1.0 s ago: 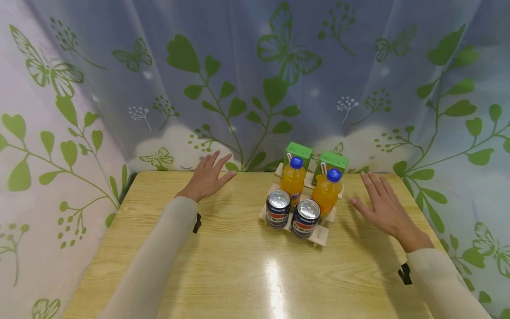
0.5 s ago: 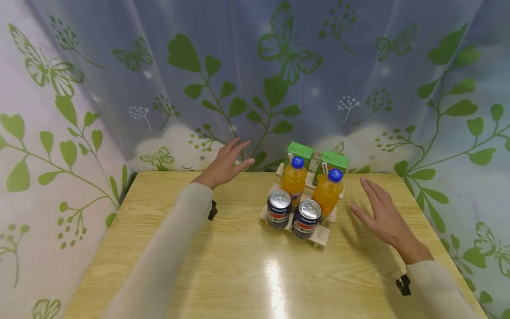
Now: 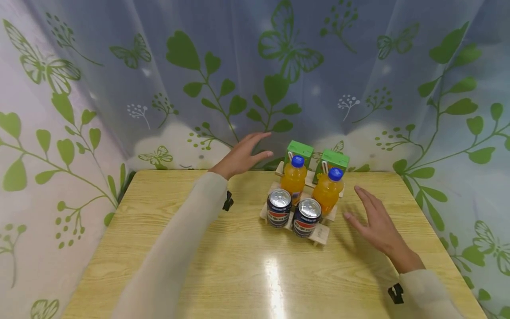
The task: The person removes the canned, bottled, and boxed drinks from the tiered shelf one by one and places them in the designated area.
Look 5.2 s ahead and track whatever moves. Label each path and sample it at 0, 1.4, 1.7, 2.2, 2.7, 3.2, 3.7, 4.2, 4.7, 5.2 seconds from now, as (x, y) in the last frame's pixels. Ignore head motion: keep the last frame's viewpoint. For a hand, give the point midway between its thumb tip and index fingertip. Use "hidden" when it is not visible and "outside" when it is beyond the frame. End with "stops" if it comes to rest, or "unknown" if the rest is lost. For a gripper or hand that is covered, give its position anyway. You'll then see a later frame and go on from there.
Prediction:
green juice box: (299, 153) (299, 153) (299, 155) (295, 153) (275, 153) (246, 154) (225, 160) (209, 167) (195, 174) (185, 179)
left hand: (271, 145) (295, 148) (294, 149) (290, 147) (271, 143) (244, 144) (223, 149) (206, 158) (192, 165) (182, 171)
right hand: (345, 198) (328, 211) stops

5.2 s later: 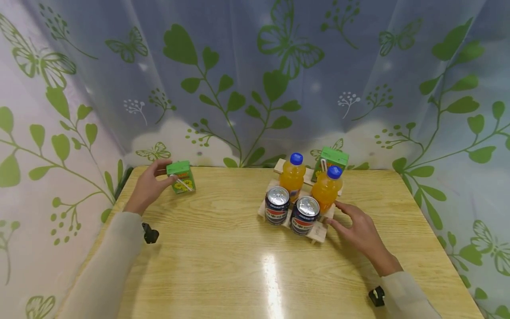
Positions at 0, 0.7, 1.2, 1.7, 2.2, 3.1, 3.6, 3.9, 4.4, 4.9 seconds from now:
left hand: (180, 168) (173, 174) (173, 174) (172, 171) (178, 163) (221, 142) (245, 132) (260, 129) (284, 124) (308, 124)

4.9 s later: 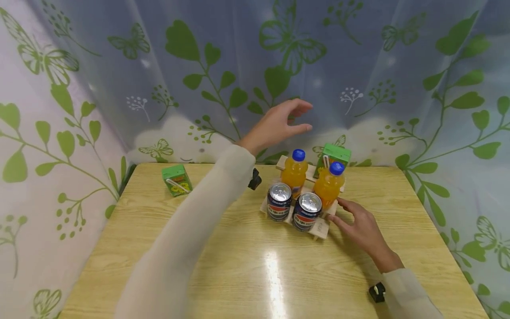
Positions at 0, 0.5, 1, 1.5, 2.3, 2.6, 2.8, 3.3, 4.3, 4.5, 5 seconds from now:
green juice box: (334, 158) (334, 158) (334, 158) (334, 158) (334, 158) (334, 158) (335, 158) (334, 154) (303, 137) (291, 136) (265, 139)
left hand: (310, 120) (325, 129) (331, 140) (332, 149) (333, 155) (334, 155) (334, 154) (334, 148) (304, 129) (292, 127) (267, 131)

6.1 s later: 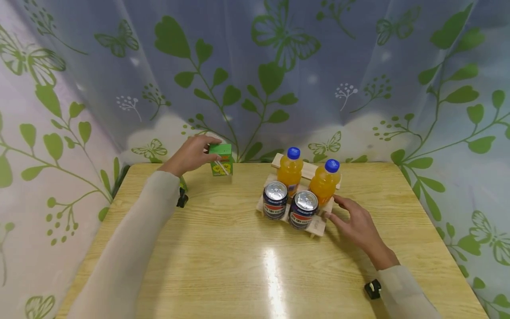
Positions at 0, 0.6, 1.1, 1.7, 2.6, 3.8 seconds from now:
green juice box: (222, 159) (212, 170) (208, 175) (207, 176) stops
left hand: (224, 151) (214, 161) (211, 166) (208, 168) (211, 167) (244, 155)

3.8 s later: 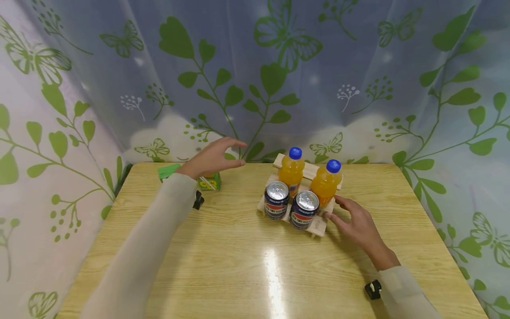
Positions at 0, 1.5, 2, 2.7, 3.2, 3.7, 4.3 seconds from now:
orange drink bottle with blue cap: (292, 170) (292, 170) (292, 170) (292, 169) (288, 165) (282, 158) (270, 152)
left hand: (246, 155) (289, 160) (293, 163) (293, 163) (290, 157) (283, 150) (270, 143)

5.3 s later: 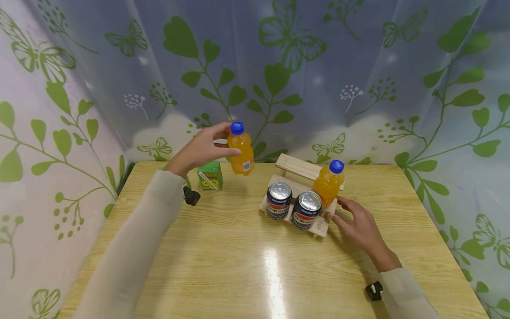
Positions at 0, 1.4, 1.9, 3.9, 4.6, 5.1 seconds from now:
orange drink bottle with blue cap: (241, 150) (182, 168) (171, 181) (166, 201) stops
left hand: (243, 141) (184, 160) (172, 173) (167, 188) (170, 178) (188, 170)

